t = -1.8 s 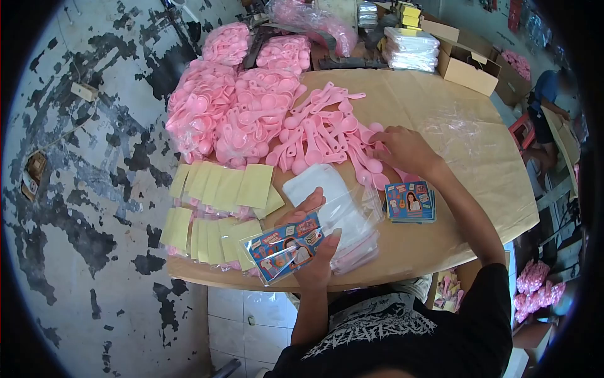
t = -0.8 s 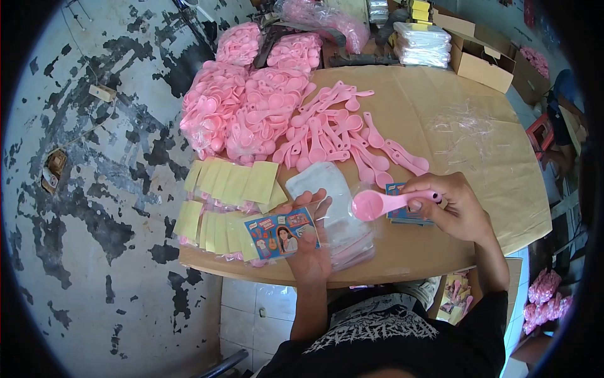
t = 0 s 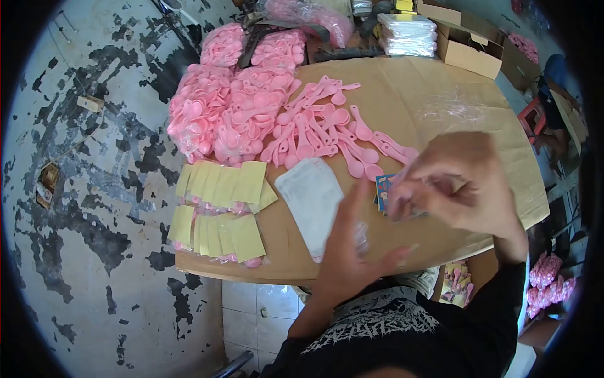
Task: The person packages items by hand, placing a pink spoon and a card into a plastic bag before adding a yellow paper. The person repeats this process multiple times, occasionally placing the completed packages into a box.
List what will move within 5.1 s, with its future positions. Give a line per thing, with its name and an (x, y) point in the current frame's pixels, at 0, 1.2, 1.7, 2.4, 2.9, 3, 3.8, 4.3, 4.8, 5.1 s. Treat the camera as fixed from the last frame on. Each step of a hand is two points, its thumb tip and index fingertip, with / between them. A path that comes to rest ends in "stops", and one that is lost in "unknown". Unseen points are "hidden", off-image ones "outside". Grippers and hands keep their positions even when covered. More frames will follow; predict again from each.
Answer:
clear bag with printed card: (415, 197) (409, 239) (409, 230) (407, 231) (410, 228) (404, 224) (406, 225) (400, 228) (399, 231) (408, 220)
pink plastic spoon: (401, 194) (414, 223) (419, 226) (412, 217) (418, 223) (412, 217) (415, 215) (409, 219) (409, 224) (418, 211)
thin clear adhesive strip: hidden hidden hidden (397, 184) (479, 173) (498, 159) (456, 151) hidden hidden hidden
left hand: (404, 243)/(368, 181) (392, 216)/(390, 195) (392, 207)/(398, 182) (394, 211)/(391, 180) (390, 206)/(390, 179) (385, 203)/(386, 176) (387, 201)/(388, 173) (379, 204)/(378, 177) (378, 205)/(378, 177) (388, 192)/(384, 163)
right hand: (405, 186)/(415, 184) (404, 196)/(406, 186) (479, 147)/(478, 146) (406, 192)/(404, 176) (481, 166)/(480, 163) (495, 141)/(492, 133) (471, 150)/(471, 147) (483, 152)/(474, 135) (505, 133)/(502, 118) (431, 214)/(425, 200)

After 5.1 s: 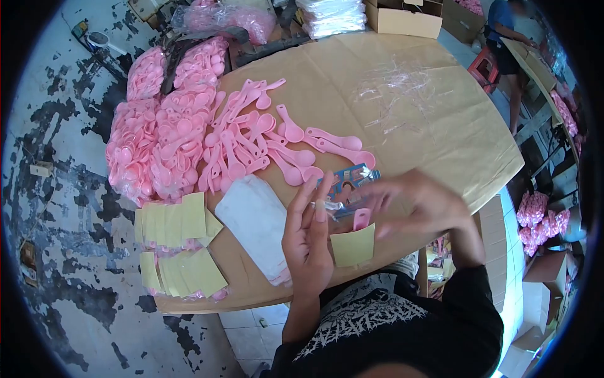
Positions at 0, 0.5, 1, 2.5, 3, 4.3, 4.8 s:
clear bag with printed card: (351, 232) (346, 236) (370, 240) (164, 300) (155, 271) stops
pink plastic spoon: (361, 220) (341, 215) (366, 223) hidden hidden hidden hidden
clear plastic bag: hidden hidden hidden hidden (261, 225) (290, 243) (291, 227)
left hand: (319, 208)/(309, 174) (321, 218)/(326, 194) (340, 228)/(351, 210) (146, 308)/(138, 314) (156, 280)/(150, 280) (284, 270)/(269, 236) (273, 215)/(287, 195)
right hand: (381, 216)/(370, 201) (355, 217)/(340, 197) (381, 217)/(368, 212) (380, 202)/(378, 200) (380, 192)/(377, 189) (299, 216)/(292, 208) (367, 176)/(361, 161)

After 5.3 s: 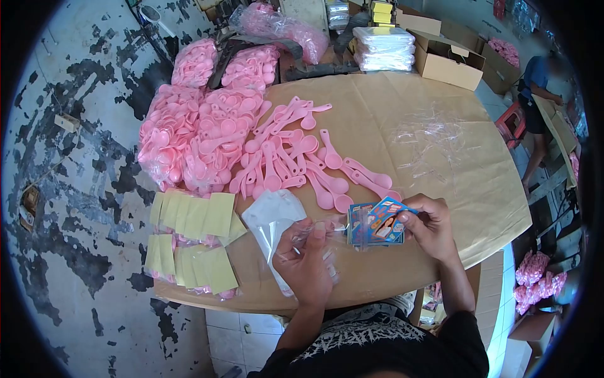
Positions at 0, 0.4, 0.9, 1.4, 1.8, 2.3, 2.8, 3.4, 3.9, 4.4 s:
clear plastic bag: (307, 238) (318, 237) (334, 241) (343, 252) (344, 265) (332, 269) (307, 280) (289, 272) (282, 258) (313, 245)
blue card with yellow back: (388, 216) (369, 241) (372, 255) (355, 241) (336, 262) (323, 270) (291, 283) (266, 287) (258, 270) (290, 249)
pink plastic spoon: (374, 186) (374, 186) (374, 186) (374, 186) (374, 186) (374, 186) (374, 186) (364, 179) (391, 209) (330, 247)
left hand: (317, 229)/(310, 222) (334, 232)/(323, 214) (352, 239)/(351, 224) (381, 258)/(374, 221) (347, 257)/(367, 238) (352, 261)/(375, 243) (343, 284)/(318, 262) (315, 279)/(281, 256) (285, 269)/(256, 241) (287, 252)/(291, 221)
right hand: (397, 216)/(394, 211) (382, 245)/(377, 235) (385, 255)/(379, 243) (375, 255)/(369, 239) (366, 267)/(356, 253) (364, 264)/(354, 250) (363, 267)/(355, 257) (369, 185)/(372, 175) (396, 212)/(386, 211) (354, 251)/(342, 233)

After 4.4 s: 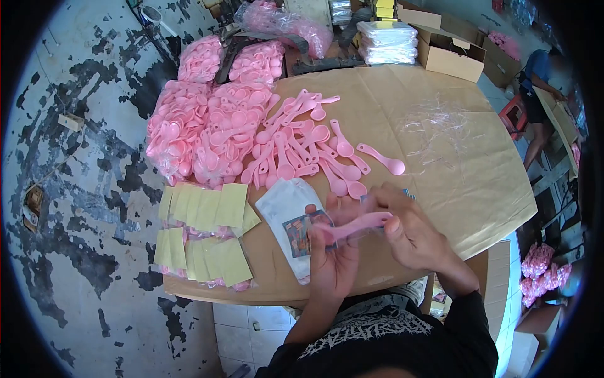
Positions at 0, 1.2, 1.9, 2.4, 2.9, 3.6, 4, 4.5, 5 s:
clear plastic bag: (330, 230) (385, 218) (394, 240) (400, 228) (382, 216) (381, 231) (383, 234) (382, 235) (373, 240)
blue card with yellow back: (310, 232) (392, 238) (396, 255) (404, 243) (389, 239) (381, 240) (384, 242) (384, 243) (374, 246)
pink plastic spoon: (351, 227) (392, 216) (396, 226) (409, 224) (392, 209) (383, 212) (385, 211) (384, 213) hidden
thin clear adhesive strip: hidden hidden (374, 199) (468, 162) hidden hidden hidden hidden hidden
left hand: (306, 235)/(308, 206) (372, 219)/(373, 201) (373, 219)/(369, 196) (372, 211)/(378, 194) (358, 205)/(362, 184) (373, 218)/(380, 205) (363, 231)/(383, 210) (372, 226)/(373, 225) (375, 236)/(377, 211)
right hand: (378, 225)/(362, 212) (392, 193)/(386, 181) (388, 205)/(383, 195) (470, 145)/(469, 141) (412, 194)/(407, 183) (395, 207)/(384, 199) (406, 209)/(399, 210) (407, 214)/(400, 214) (391, 240)/(377, 207)

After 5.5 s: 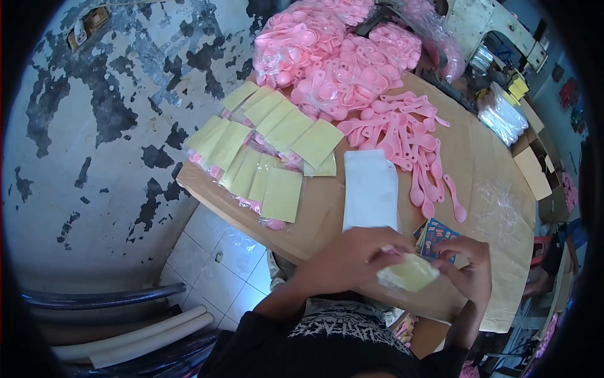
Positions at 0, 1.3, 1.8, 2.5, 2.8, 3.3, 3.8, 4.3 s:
clear plastic bag: (406, 272) (238, 158) stops
blue card with yellow back: (410, 273) (240, 156) stops
clear plastic bag: (370, 194) (378, 205) (407, 218) (424, 214) (425, 217) (409, 199) (414, 198) (425, 206)
blue card with yellow back: (440, 241) (440, 241) (440, 241) (442, 242) (454, 220) (435, 230) (446, 230) (435, 240)
left hand: (399, 257)/(403, 246) (354, 247)/(363, 225) (393, 248)/(394, 223) (430, 218)/(441, 213) (428, 214)/(434, 202) (435, 210)/(429, 196) (429, 208)/(429, 192) (441, 219)/(439, 205)
right hand: (435, 262)/(440, 247) (398, 198)/(405, 198) (433, 203)/(427, 200) (465, 238)/(470, 233) (474, 232)/(474, 220) (457, 243)/(456, 232) (466, 238)/(463, 230) (454, 244)/(452, 233)

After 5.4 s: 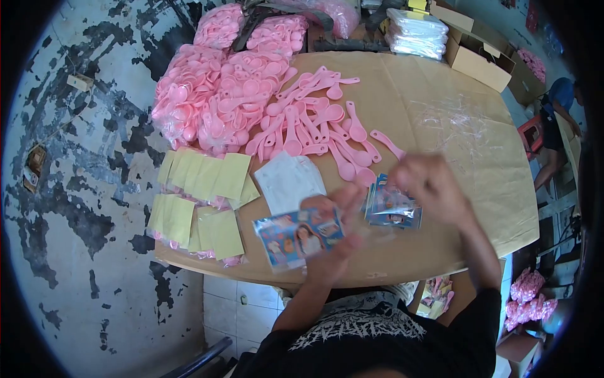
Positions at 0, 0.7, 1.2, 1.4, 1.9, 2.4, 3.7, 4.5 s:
clear plastic bag: (321, 232) (305, 212) (342, 210) (391, 209) (403, 215) (399, 228) (394, 236) (380, 232)
blue card with yellow back: (300, 236) (287, 221) (318, 217) (371, 211) (385, 230) (396, 246) (393, 252) (383, 246)
pink plastic spoon: (389, 145) (438, 154) (358, 216) (386, 213) (402, 225) (393, 223) (391, 228) (374, 226)
thin clear adhesive strip: hidden hidden hidden hidden hidden hidden (390, 187) (464, 190)
left hand: (358, 244)/(330, 205) (334, 222)/(300, 185) (336, 222)/(333, 182) (346, 249)/(352, 175) (408, 249)/(407, 211) (383, 214)/(389, 192) (378, 217)/(376, 183) (360, 211)/(354, 181)
right hand: (391, 189)/(392, 181) (459, 150)/(452, 142) (378, 250)/(379, 204) (442, 212)/(450, 185) (450, 224)/(452, 171) (406, 198)/(401, 183) (397, 195)/(398, 181) (468, 162)/(466, 156)

